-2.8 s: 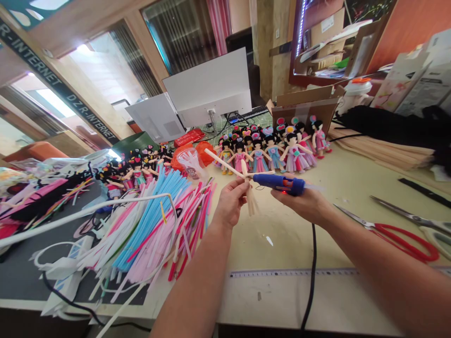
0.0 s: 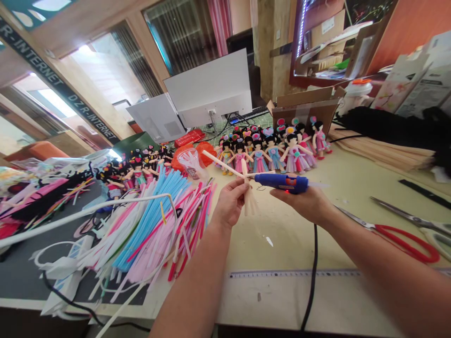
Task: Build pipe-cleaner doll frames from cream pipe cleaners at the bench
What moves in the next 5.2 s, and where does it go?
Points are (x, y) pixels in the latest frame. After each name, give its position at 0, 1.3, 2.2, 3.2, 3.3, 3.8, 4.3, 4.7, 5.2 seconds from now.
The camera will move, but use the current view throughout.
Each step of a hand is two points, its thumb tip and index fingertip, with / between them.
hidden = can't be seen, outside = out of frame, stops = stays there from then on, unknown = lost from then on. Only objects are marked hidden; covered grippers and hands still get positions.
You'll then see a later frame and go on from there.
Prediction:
cream pipe-cleaner doll frame: (246, 179) (244, 179) (242, 180) (267, 190) (268, 190) (270, 191) stops
left hand: (251, 184)/(249, 182) (248, 183)/(246, 180) (247, 185)/(244, 183) (274, 194)/(273, 189) (275, 195)/(274, 189) (277, 196)/(274, 191) (278, 197)/(277, 193) (277, 197)/(274, 193) (275, 196)/(272, 193)

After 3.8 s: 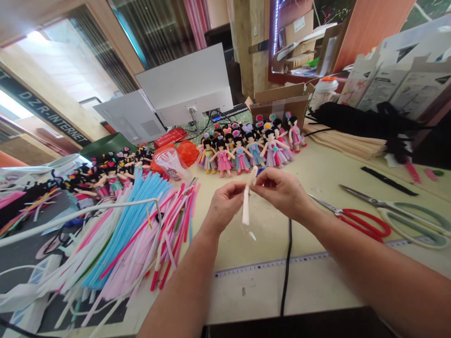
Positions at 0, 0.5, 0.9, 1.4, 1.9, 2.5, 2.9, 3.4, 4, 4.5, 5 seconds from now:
cream pipe-cleaner doll frame: (248, 188) (249, 188) (249, 189) (249, 190) (247, 190) (249, 190) (250, 191) (241, 186) (249, 189) (234, 182) (238, 184)
left hand: (254, 192)/(253, 187) (255, 193)/(255, 189) (255, 193)/(253, 190) (253, 192)/(251, 190) (250, 191)/(250, 190) (253, 194)/(251, 191) (252, 193)/(251, 190) (245, 190)/(246, 185) (253, 193)/(249, 189) (236, 187)/(236, 184) (241, 186)/(238, 183)
right hand: (252, 187)/(260, 190) (251, 187)/(260, 190) (252, 187)/(260, 190) (251, 188)/(260, 191) (250, 188)/(259, 191) (250, 188)/(260, 190) (252, 189)/(260, 191) (254, 177)/(253, 184) (250, 187)/(255, 191) (251, 179)/(257, 187) (245, 190)/(246, 190)

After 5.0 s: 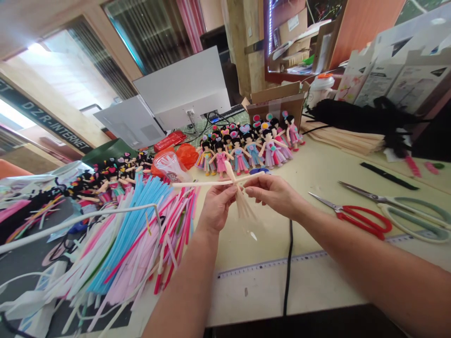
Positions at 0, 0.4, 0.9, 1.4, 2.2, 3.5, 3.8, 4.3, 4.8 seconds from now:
cream pipe-cleaner doll frame: (236, 185) (247, 187) (252, 186) (251, 184) (251, 184) (255, 178) stops
left hand: (240, 187)/(237, 184) (252, 190)/(243, 186) (243, 196)/(239, 182) (247, 208)/(248, 204) (251, 207)/(250, 208) (245, 196)/(240, 201) (250, 198)/(240, 202) (245, 196)/(237, 201) (246, 198)/(243, 196)
right hand: (244, 190)/(244, 190) (244, 187)/(246, 190) (249, 184)/(251, 188) (248, 184)/(251, 187) (249, 183)/(252, 186) (252, 178)/(256, 182) (251, 179)/(254, 183) stops

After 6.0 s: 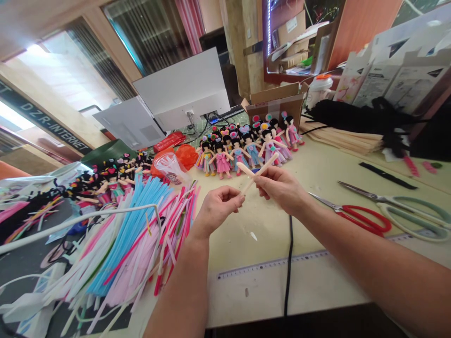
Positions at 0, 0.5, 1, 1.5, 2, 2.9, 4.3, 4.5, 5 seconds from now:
cream pipe-cleaner doll frame: (254, 177) (254, 177) (254, 176) (254, 177) (253, 176) (255, 177) (237, 186) (226, 185) (230, 185)
left hand: (246, 199)/(243, 201) (246, 196)/(242, 203) (244, 195)/(240, 201) (241, 194)/(237, 199) (241, 194)/(237, 200) (244, 196)/(239, 203) (241, 187)/(244, 190) (230, 180)/(233, 185) (232, 182)/(232, 184)
right hand: (252, 179)/(257, 183) (252, 177)/(257, 181) (251, 179)/(255, 182) (250, 181)/(254, 180) (251, 180)/(255, 181) (253, 177)/(258, 182) (238, 197)/(247, 207) (252, 205)/(269, 211) (263, 185)/(269, 187)

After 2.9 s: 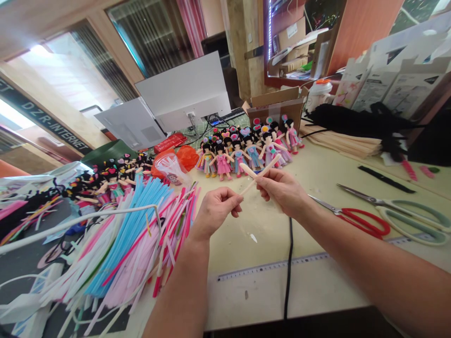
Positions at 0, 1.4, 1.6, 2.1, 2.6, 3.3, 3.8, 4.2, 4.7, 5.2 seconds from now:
blue hot glue gun: hidden (264, 179) (264, 179) (266, 180) (268, 166) (256, 185) stops
cream pipe-cleaner doll frame: (256, 178) (238, 187) (227, 186) (231, 187) (224, 187) stops
left hand: (245, 197)/(239, 204) (242, 189)/(244, 191) (231, 181)/(233, 187) (233, 184)/(233, 186) (226, 183)/(232, 181) (223, 180)/(232, 182) stops
right hand: (254, 179)/(259, 184) (239, 198)/(248, 209) (253, 207)/(270, 213) (263, 187)/(269, 189) (263, 179)/(265, 179) (249, 196)/(257, 202) (249, 194)/(257, 200) stops

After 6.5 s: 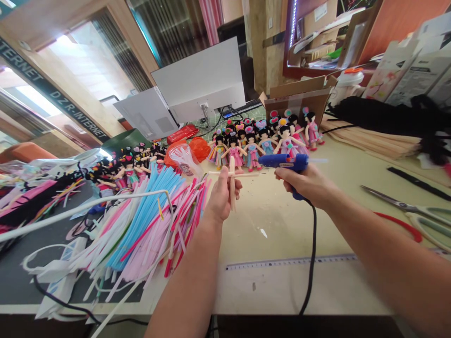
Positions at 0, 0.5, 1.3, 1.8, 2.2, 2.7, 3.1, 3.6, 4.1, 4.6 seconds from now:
blue hot glue gun: (288, 165) (283, 181) (274, 173) stops
cream pipe-cleaner doll frame: (232, 178) (232, 179) (261, 185) stops
left hand: (225, 163)/(241, 176) (218, 162)/(243, 172) (239, 170)/(258, 171) (255, 185)/(251, 184) (253, 185)/(249, 186) (253, 186)/(248, 188) (253, 186)/(248, 188) (256, 187)/(246, 184) (258, 187)/(251, 183) (256, 187)/(253, 192)
right hand: (274, 172)/(278, 179) (285, 185)/(276, 173) (256, 188)/(260, 195) (255, 190)/(258, 198) (255, 190)/(258, 196) (255, 191)/(257, 197) (255, 192)/(256, 198) (257, 186)/(262, 188) (259, 185)/(265, 188) (257, 186)/(261, 189)

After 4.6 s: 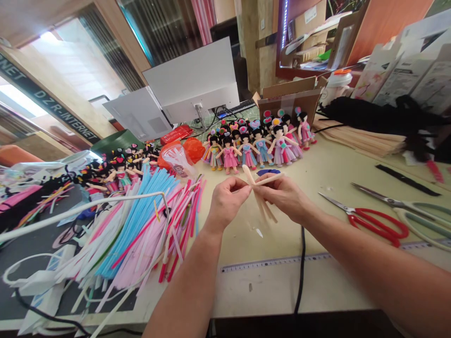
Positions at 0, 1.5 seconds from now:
cream pipe-cleaner doll frame: (254, 186) (260, 179)

